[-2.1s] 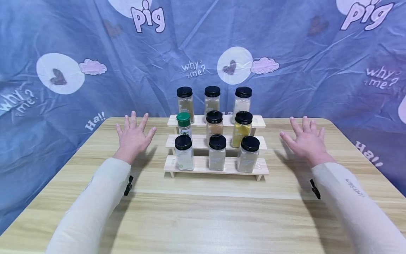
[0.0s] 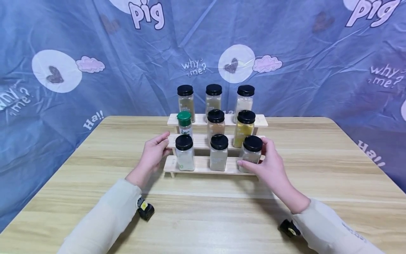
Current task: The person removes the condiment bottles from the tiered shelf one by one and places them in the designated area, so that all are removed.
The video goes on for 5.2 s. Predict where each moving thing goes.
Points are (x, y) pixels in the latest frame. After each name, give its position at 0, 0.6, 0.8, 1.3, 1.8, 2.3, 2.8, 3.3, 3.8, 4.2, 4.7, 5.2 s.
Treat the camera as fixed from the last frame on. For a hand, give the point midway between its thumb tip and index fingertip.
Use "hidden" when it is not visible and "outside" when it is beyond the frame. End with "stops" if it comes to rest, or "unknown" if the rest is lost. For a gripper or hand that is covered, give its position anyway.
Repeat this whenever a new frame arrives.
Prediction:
black-lidded jar of gray-brown spice: (251, 155) (253, 155) (256, 154) (274, 140) (288, 127) (289, 123) (286, 125) (282, 130) (279, 134) stops
right hand: (252, 152) (254, 153) (258, 152) (278, 137) (294, 122) (294, 118) (292, 121) (286, 128) (284, 131) (284, 132) (288, 125) (289, 119)

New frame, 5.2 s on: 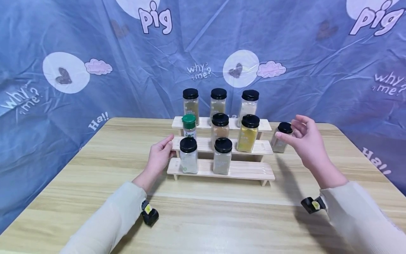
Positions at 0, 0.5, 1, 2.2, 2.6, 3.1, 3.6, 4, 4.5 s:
black-lidded jar of beige spice: (222, 157) (222, 157) (222, 157) (222, 155) (222, 155) (222, 154) (221, 152) (226, 150) (249, 146)
right hand: (293, 123) (275, 137) (247, 150) (225, 154) (225, 155) (224, 154) (223, 153) (229, 150) (251, 144)

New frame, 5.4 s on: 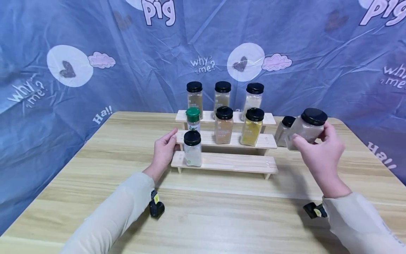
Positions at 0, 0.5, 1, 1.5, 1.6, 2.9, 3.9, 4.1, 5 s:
black-lidded jar of beige spice: (306, 131) (319, 131) (313, 130) (310, 132) (308, 132) stops
right hand: (311, 129) (323, 130) (317, 130) (314, 131) (313, 131) (318, 129) (309, 122) (296, 125) (234, 142)

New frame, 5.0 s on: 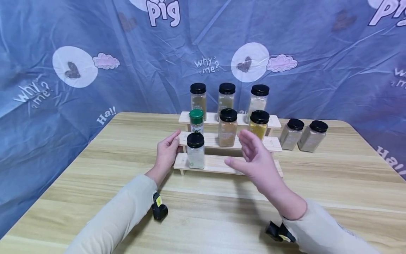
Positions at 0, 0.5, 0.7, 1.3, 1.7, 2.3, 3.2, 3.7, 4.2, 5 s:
black-lidded jar of white seasoning: (196, 151) (196, 151) (196, 151) (196, 151) (196, 150) (195, 151) (208, 152) (226, 153) (248, 154) (303, 153)
right hand: (238, 145) (216, 146) (211, 145) (202, 147) (197, 146) (195, 148) (208, 149) (226, 151) (250, 151) (306, 150)

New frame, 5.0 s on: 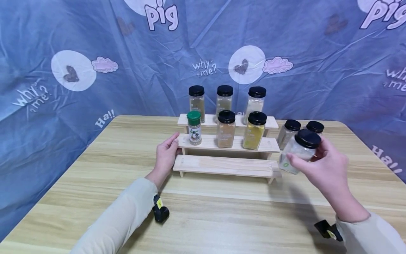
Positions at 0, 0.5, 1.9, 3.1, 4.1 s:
black-lidded jar of white seasoning: (299, 152) (324, 151) hidden (329, 139) (329, 139)
right hand: (302, 149) (330, 149) unknown

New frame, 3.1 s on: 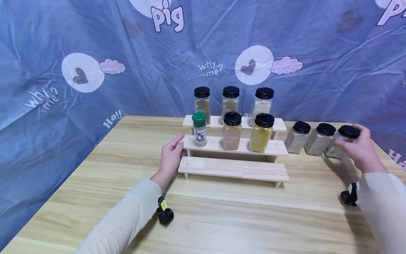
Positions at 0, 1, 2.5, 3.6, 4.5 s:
black-lidded jar of yellow spice: (261, 133) (261, 133) (261, 132) (261, 133) (282, 127)
right hand: (347, 132) (340, 121) (268, 132) (266, 132) (286, 126)

